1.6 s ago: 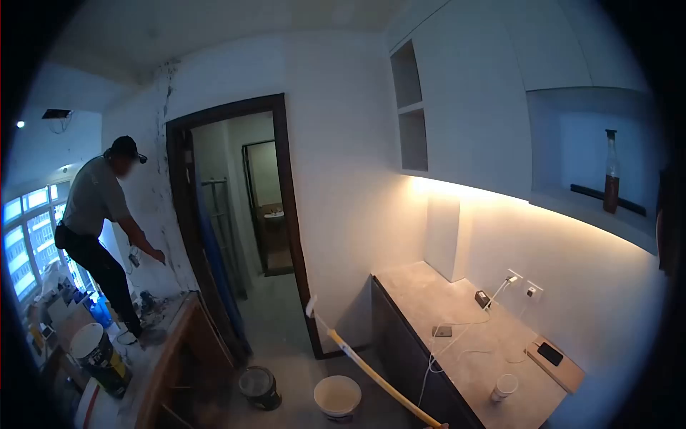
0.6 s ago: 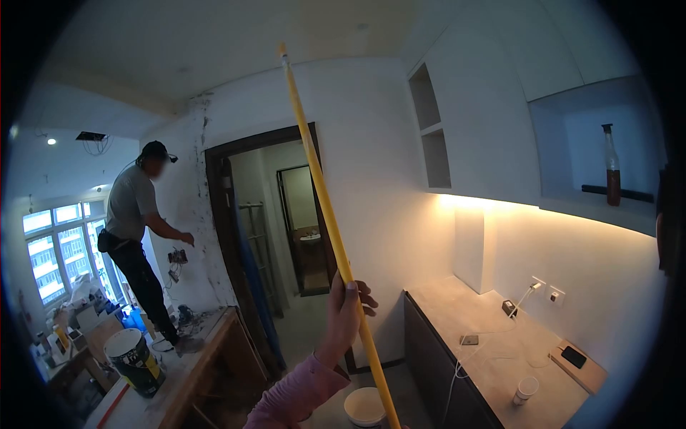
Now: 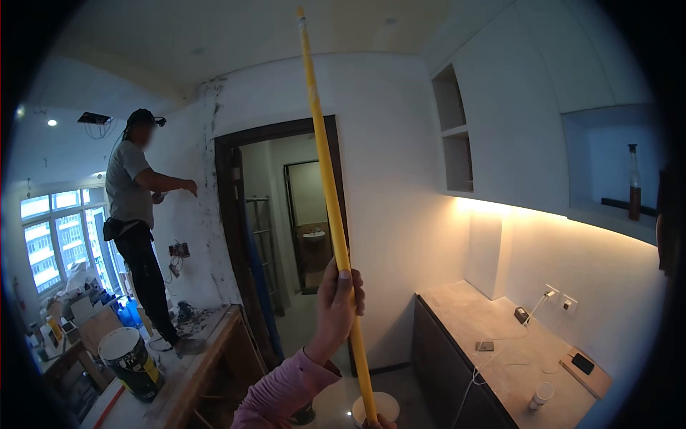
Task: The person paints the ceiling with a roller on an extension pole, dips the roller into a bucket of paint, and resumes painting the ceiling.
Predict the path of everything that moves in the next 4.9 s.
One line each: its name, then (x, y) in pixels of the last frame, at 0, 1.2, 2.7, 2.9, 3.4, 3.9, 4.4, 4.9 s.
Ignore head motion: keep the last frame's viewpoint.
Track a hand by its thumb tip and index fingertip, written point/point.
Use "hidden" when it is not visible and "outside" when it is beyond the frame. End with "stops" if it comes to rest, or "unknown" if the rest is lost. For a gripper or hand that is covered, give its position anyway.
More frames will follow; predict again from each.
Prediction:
paint roller on yellow extension pole: (334, 218) (303, 198) (296, 251) (300, 256) (325, 260) (329, 225) (328, 205) (326, 216)
left hand: (345, 269)/(348, 251) (309, 202)/(316, 205) (300, 325)/(307, 304) (309, 340)/(314, 313) (342, 365)/(349, 338) (337, 249)/(341, 258) (334, 217)/(337, 223) (335, 239)/(337, 245)
right hand: (371, 421)/(368, 427) (313, 304)/(313, 316) outside outside outside (345, 347)/(345, 356) (340, 292)/(339, 304) (340, 322)/(339, 332)

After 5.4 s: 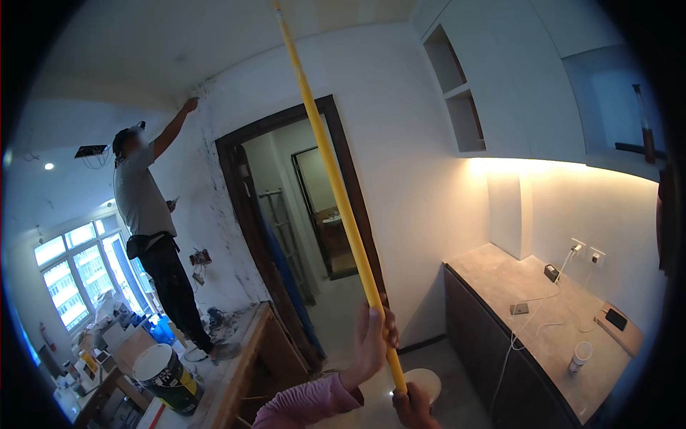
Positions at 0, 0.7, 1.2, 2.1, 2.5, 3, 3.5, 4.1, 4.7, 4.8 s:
paint roller on yellow extension pole: (345, 211) (364, 216) (372, 203) (362, 175) (362, 176) (372, 207) (382, 217) (387, 209) (364, 166) (362, 165)
left hand: (372, 308)/(384, 298) (403, 336)/(414, 323) (402, 275)/(410, 271) (367, 186)/(373, 189) (368, 189)/(375, 193) (402, 286)/(409, 281) (429, 329)/(431, 323) (414, 262)/(418, 263) (370, 169)/(376, 180) (368, 166)/(374, 177)
right hand: (400, 392)/(401, 398) (422, 414)/(421, 418) (422, 373)/(421, 379) (388, 268)/(392, 280) (392, 281)/(396, 293) (415, 388)/(417, 388) (437, 416)/(437, 419) (428, 375)/(430, 378) (394, 264)/(398, 277) (392, 259)/(394, 272)

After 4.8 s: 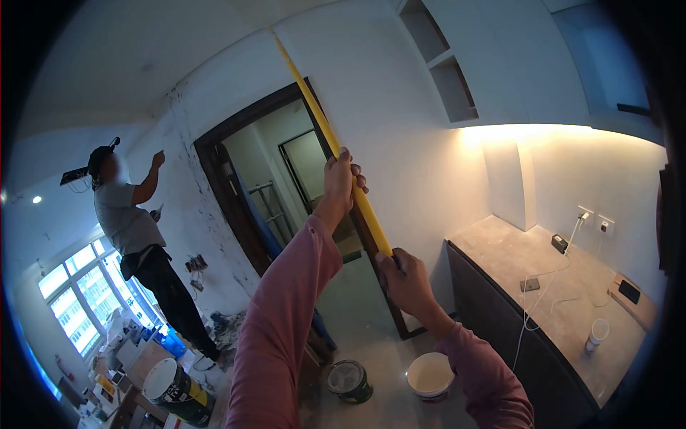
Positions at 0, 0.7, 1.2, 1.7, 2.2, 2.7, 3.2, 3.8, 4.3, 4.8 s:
paint roller on yellow extension pole: (333, 146) (337, 194) (338, 210) (328, 220) (316, 190) (300, 164) (298, 195) (300, 217) (296, 221) (298, 194)
left hand: (342, 147)/(351, 158) (361, 235)/(369, 241) (410, 346)/(411, 336) (393, 341)/(397, 331) (331, 204)/(338, 211) (311, 171)/(318, 178) (329, 265)/(337, 267) (368, 364)/(373, 352) (355, 340)/(363, 332) (311, 221)/(323, 226)
right hand: (381, 256)/(386, 270) (397, 360)/(401, 363) (429, 423)/(429, 424) (415, 421)/(420, 416) (368, 329)/(373, 330) (340, 272)/(346, 283) (366, 371)/(370, 373) outside (391, 424)/(397, 421) (352, 339)/(360, 339)

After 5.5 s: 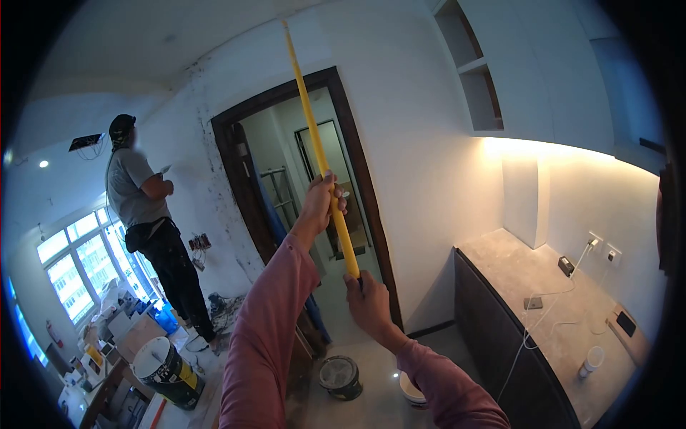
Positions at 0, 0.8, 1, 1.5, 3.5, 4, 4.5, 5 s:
paint roller on yellow extension pole: (320, 156) (302, 207) (299, 212) (307, 227) (475, 428) (475, 427) (452, 392) (448, 386)
left hand: (328, 171)/(335, 181) (356, 345)/(361, 344) (368, 383)/(369, 375) (379, 407)/(381, 397) outside (489, 428)/outside (451, 391)/(454, 392) (454, 391)/(458, 395)
right hand: (349, 276)/(356, 284) outside outside outside unknown

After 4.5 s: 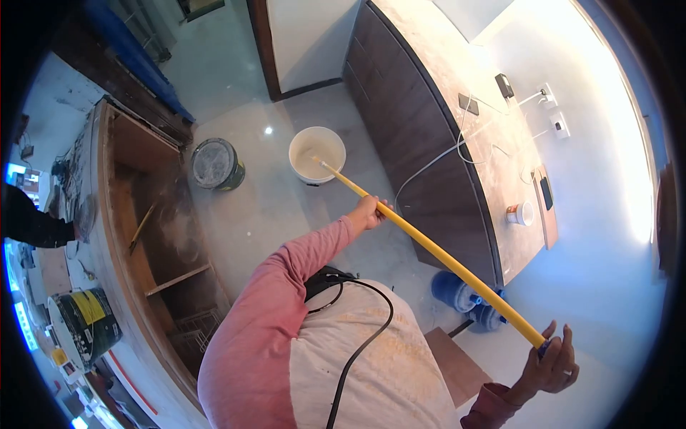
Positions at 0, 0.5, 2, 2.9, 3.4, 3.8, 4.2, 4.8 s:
paint roller on yellow extension pole: (405, 226) (403, 221) (402, 207) (401, 224) (396, 219) (406, 222) (411, 225) (415, 234)
left hand: (376, 196)/(380, 199) (385, 201)/(391, 208) (386, 190)/(391, 197) (379, 202)/(382, 205) (375, 197)/(379, 201) (377, 198)/(380, 203) (388, 203)/(392, 209) (397, 216)/(400, 220)
right hand: (558, 323)/(555, 344) (579, 329)/(577, 349) (592, 312)/(590, 334) (562, 318)/(557, 336) (559, 317)/(553, 335) (569, 329)/(563, 347) (578, 355)/(573, 371) (569, 368)/(562, 382)

